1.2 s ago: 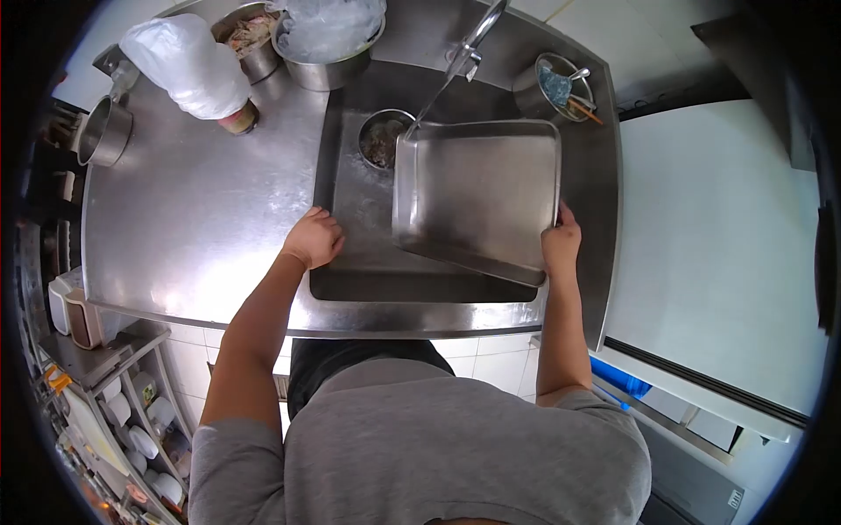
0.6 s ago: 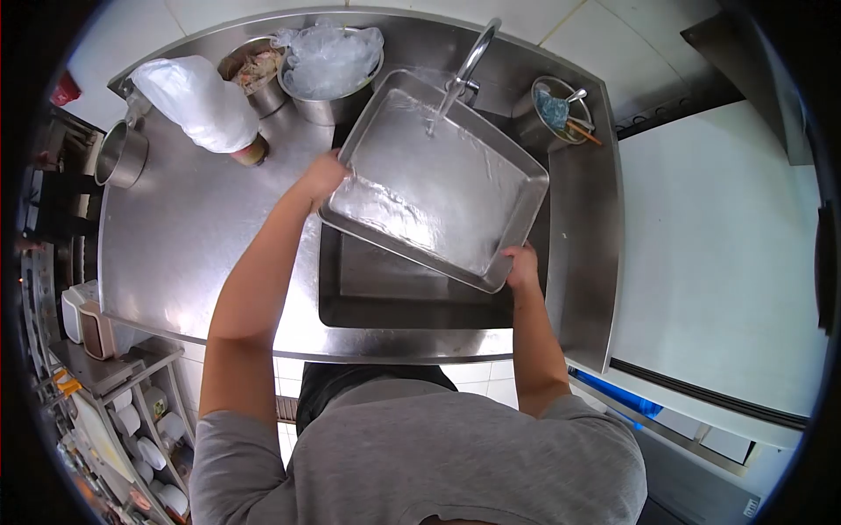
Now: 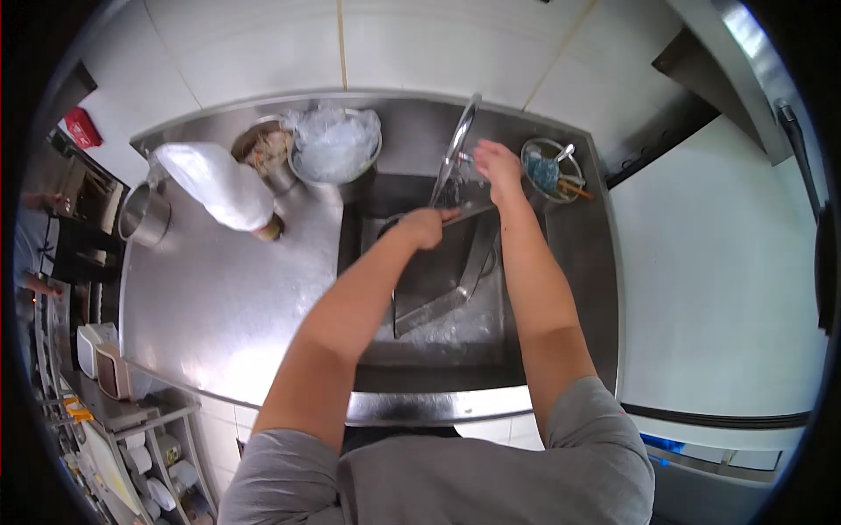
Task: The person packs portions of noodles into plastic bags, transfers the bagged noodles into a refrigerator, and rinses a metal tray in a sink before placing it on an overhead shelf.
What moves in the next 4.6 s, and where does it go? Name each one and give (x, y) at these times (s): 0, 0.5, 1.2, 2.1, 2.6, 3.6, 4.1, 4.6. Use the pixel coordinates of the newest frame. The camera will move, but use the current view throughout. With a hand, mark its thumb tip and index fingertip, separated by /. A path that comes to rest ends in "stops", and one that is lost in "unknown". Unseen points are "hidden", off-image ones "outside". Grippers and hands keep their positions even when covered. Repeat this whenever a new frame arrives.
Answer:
wet rectangular steel tray: (444, 269) (443, 320) (306, 356) (76, 269) hidden hidden hidden hidden
chrome faucet handle: (465, 159) (465, 162) (434, 197) (434, 197) (434, 197) (434, 197) (434, 197) hidden
left hand: (433, 235)/(458, 214) (394, 315)/(434, 292) (218, 384)/(206, 320) unknown
right hand: (481, 154)/(479, 143) (474, 175)/(476, 162) unknown

